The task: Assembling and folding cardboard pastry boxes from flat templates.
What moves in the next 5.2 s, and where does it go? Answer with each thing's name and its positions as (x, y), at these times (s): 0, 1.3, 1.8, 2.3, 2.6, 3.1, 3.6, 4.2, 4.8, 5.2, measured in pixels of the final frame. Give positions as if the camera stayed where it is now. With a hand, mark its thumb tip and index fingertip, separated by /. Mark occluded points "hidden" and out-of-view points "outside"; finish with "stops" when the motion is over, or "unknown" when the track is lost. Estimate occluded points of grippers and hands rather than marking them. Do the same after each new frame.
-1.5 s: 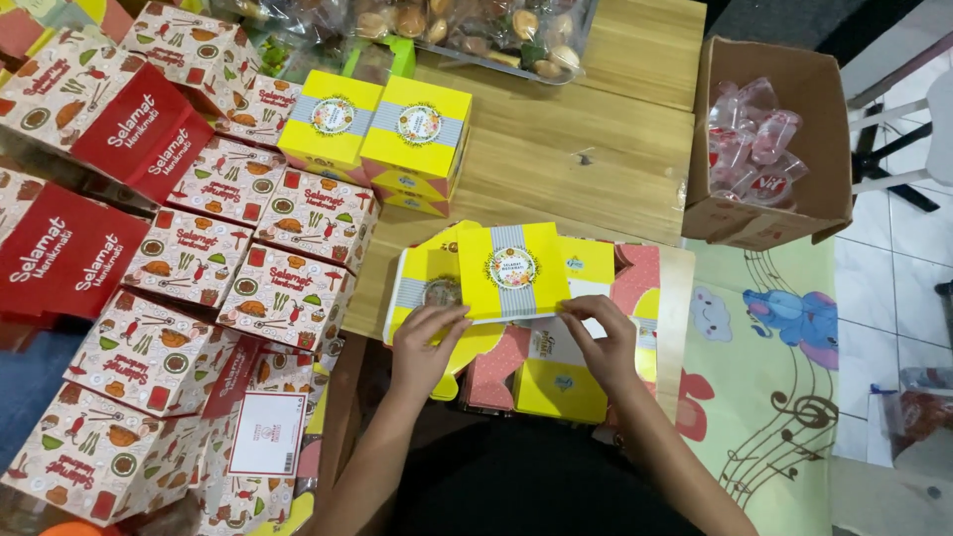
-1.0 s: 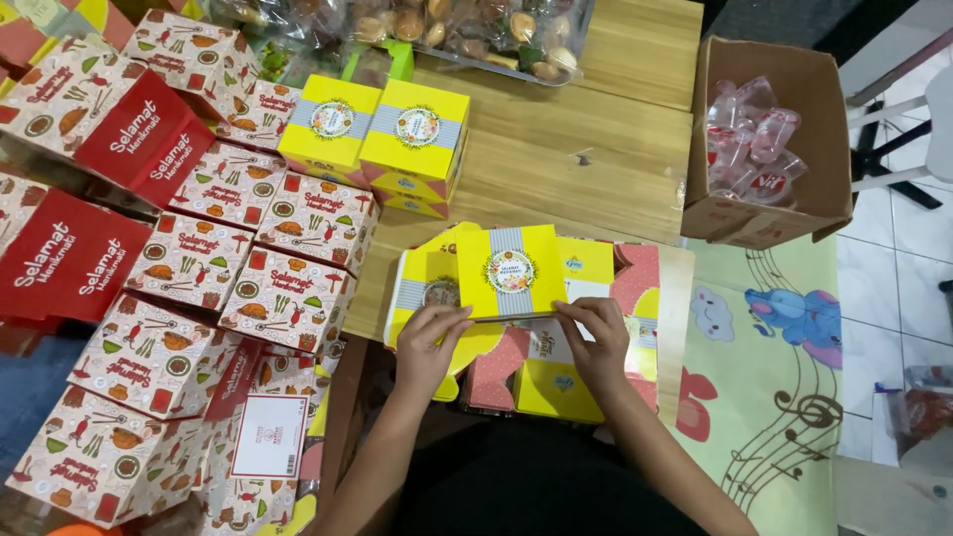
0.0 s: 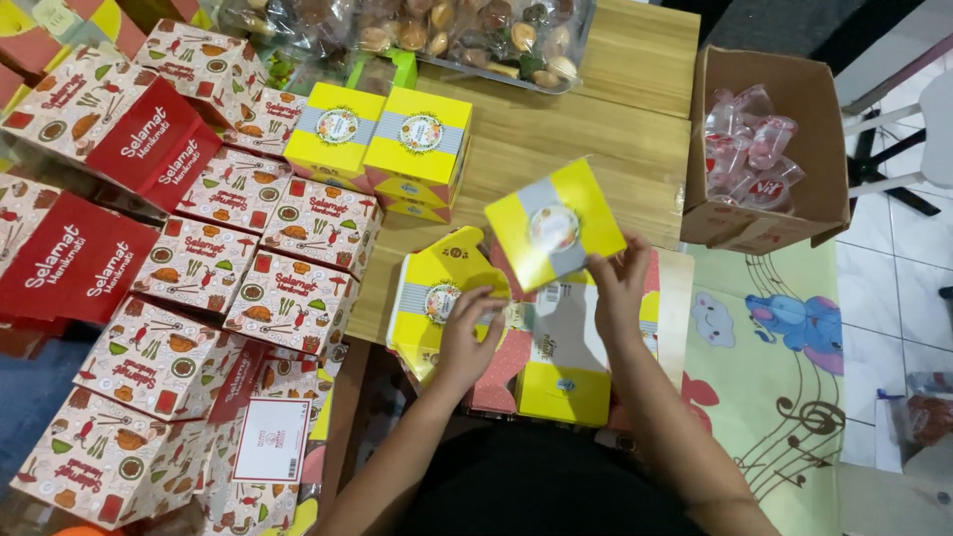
yellow pastry box: (552, 226) (498, 181) stops
left hand: (502, 317)/(507, 302) (456, 253)/(437, 234) (455, 239)/(441, 218) (459, 237)/(442, 215) (460, 240)/(450, 236) (471, 240)/(455, 232) (471, 243)/(454, 232) (472, 243)/(457, 233) (453, 296)/(406, 268) (455, 294)/(408, 266)
right hand: (587, 253)/(613, 231) (513, 173)/(538, 151) (521, 177)/(537, 155) (513, 179)/(531, 154) (523, 183)/(535, 165) (586, 255)/(588, 245) (588, 255)/(588, 243) (587, 255)/(587, 244) (625, 312)/(672, 286) (632, 315)/(671, 290)

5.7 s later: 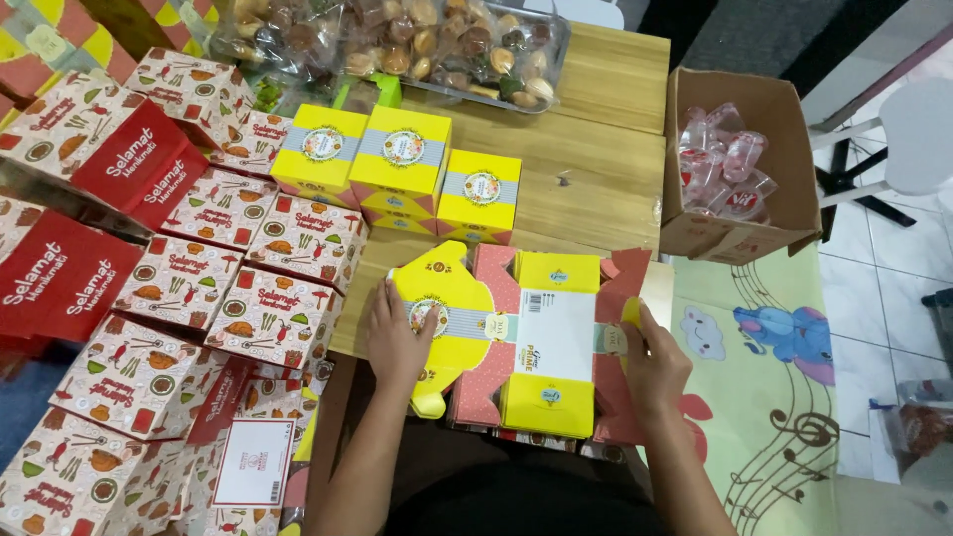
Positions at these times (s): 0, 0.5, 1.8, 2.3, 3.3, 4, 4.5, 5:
yellow and pink cardboard box template: (515, 331) (515, 332) (507, 341) (501, 331) (501, 331) (505, 330) (491, 334) (474, 324)
left hand: (434, 308)/(390, 282) (419, 307)/(377, 285) (401, 333)/(393, 312) (541, 322)/(525, 284) (542, 319)/(529, 280) (548, 319)/(532, 280) (541, 312)/(552, 291) (461, 309)/(462, 282)
right hand: (626, 323)/(643, 301) (645, 336)/(649, 305) (624, 348)/(641, 318) (560, 334)/(567, 310) (565, 325)/(560, 299) (564, 312)/(594, 280) (566, 279)/(551, 269) (483, 320)/(486, 287)

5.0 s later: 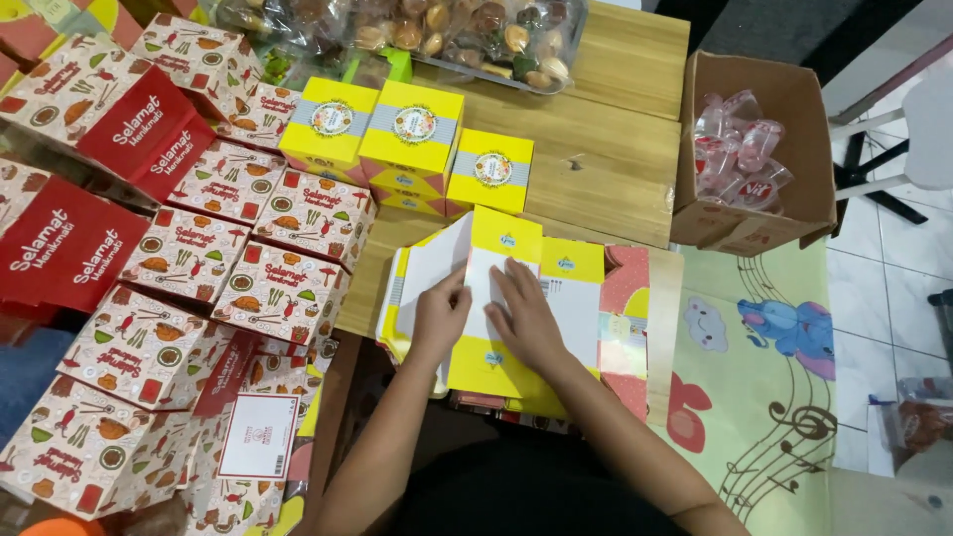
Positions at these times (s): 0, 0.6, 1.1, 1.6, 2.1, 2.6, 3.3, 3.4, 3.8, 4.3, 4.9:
stack of two yellow pastry boxes: (411, 146) (411, 146) (411, 146) (412, 144) (413, 142) (419, 134) (419, 128) stops
left hand: (466, 290)/(468, 263) (455, 291)/(435, 262) (451, 287)/(440, 262) (414, 196)/(382, 191) (410, 176)/(381, 185) (418, 171)/(390, 177) (429, 168)/(396, 174) (428, 165)/(397, 171) (438, 176)/(397, 169) (453, 293)/(437, 256) (483, 291)/(458, 261)
right hand: (488, 301)/(492, 269) (472, 291)/(477, 257) (476, 299)/(484, 266) (477, 300)/(484, 268) (476, 301)/(484, 268) (483, 292)/(488, 262) (506, 201)/(511, 179) (504, 200)/(510, 178) (507, 197)/(519, 173) (489, 316)/(497, 280) (488, 304)/(492, 271)

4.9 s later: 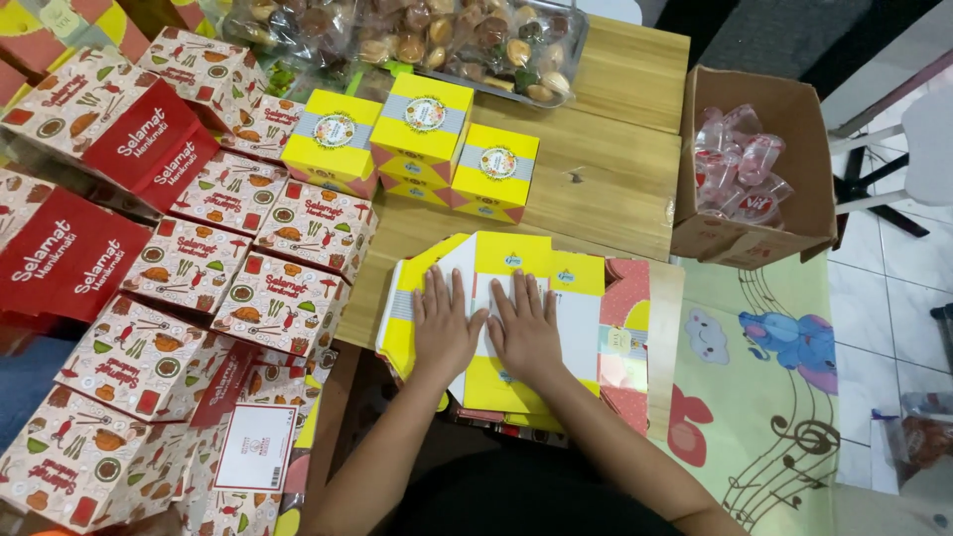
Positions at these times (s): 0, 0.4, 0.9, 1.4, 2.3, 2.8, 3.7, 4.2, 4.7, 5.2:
yellow and pink cardboard box template: (479, 317) (479, 318) (485, 320) (494, 314) (524, 309) (521, 306) (522, 309) (517, 308) (487, 306) (491, 306)
left hand: (483, 304)/(458, 273) (488, 265)/(465, 234) (440, 335)/(421, 303) (454, 325)/(443, 293) (548, 332)/(554, 297) (523, 317)/(528, 283) (542, 333)/(531, 284) (489, 327)/(450, 282) (395, 323)/(395, 299) (468, 255)/(434, 219)
right hand: (488, 317)/(493, 283) (488, 316)/(492, 282) (488, 318)/(484, 289) (506, 333)/(498, 281) (578, 332)/(572, 301) (529, 328)/(531, 299) (550, 330)/(542, 294) (552, 326)/(537, 302) stops

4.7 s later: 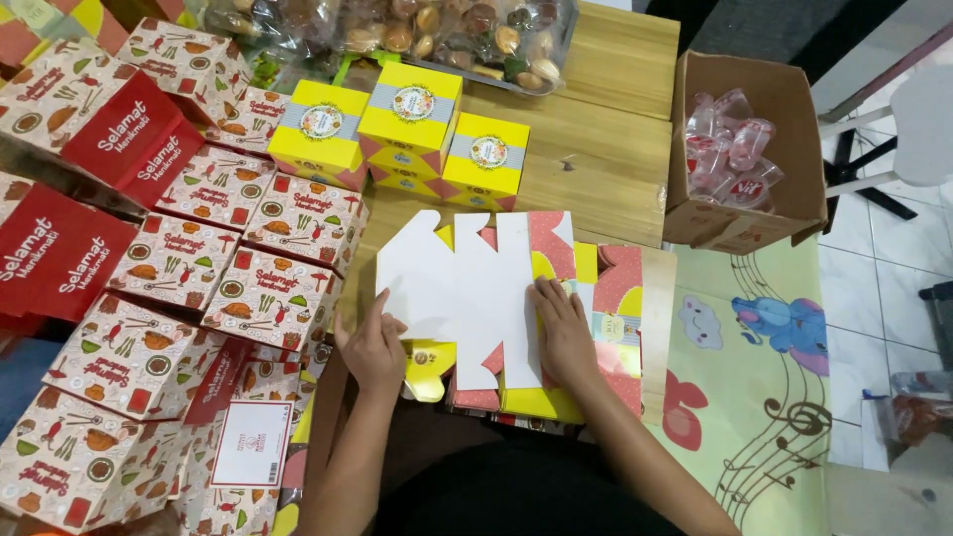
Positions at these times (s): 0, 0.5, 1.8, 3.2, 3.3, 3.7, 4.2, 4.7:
left hand: (387, 316)/(387, 291) (459, 246)/(423, 210) (462, 268)/(451, 242) (469, 270)/(487, 258) (470, 269)/(488, 254) (474, 266)/(479, 237) (433, 254)/(430, 227) (332, 278)/(322, 239)
right hand: (544, 314)/(530, 292) (543, 314)/(529, 292) (483, 374)/(480, 309) (474, 324)/(489, 282) (474, 324)/(483, 285) (470, 326)/(483, 290) (484, 329)/(506, 274) (594, 328)/(565, 316)

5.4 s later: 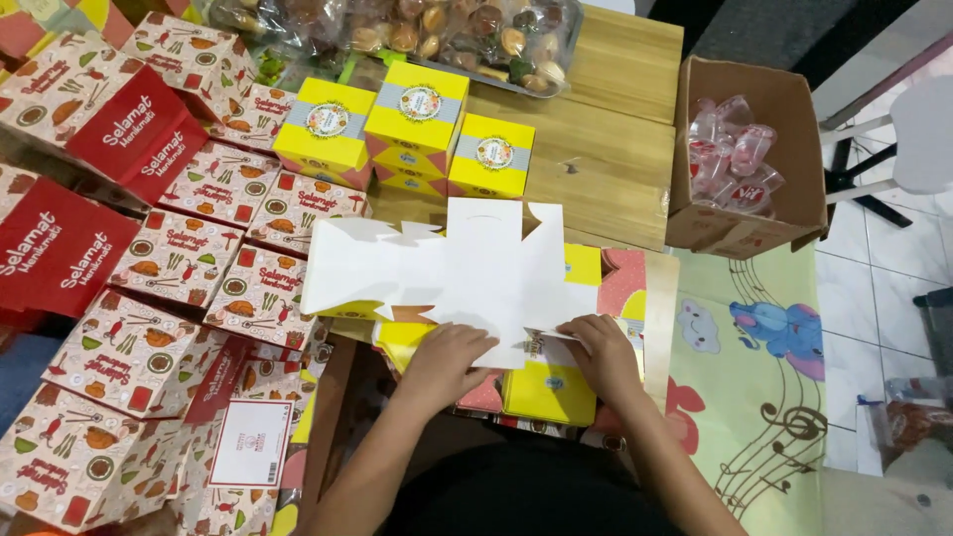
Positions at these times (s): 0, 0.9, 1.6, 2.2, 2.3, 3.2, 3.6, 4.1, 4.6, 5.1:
left hand: (485, 373)/(495, 344) (542, 304)/(528, 267) (544, 314)/(522, 260) (518, 307)/(516, 253) (509, 301)/(515, 251) (507, 301)/(477, 245) (513, 305)/(482, 249) (484, 298)/(447, 246) (489, 290)/(463, 247) (464, 320)/(463, 293)
right hand: (567, 337)/(557, 330) (549, 317)/(538, 312) (570, 234)/(573, 210) (525, 274)/(524, 252) (518, 270)/(521, 248) (529, 246)/(511, 246) (511, 269)/(497, 250) (469, 264)/(451, 247) (543, 273)/(540, 241) (559, 330)/(557, 327)

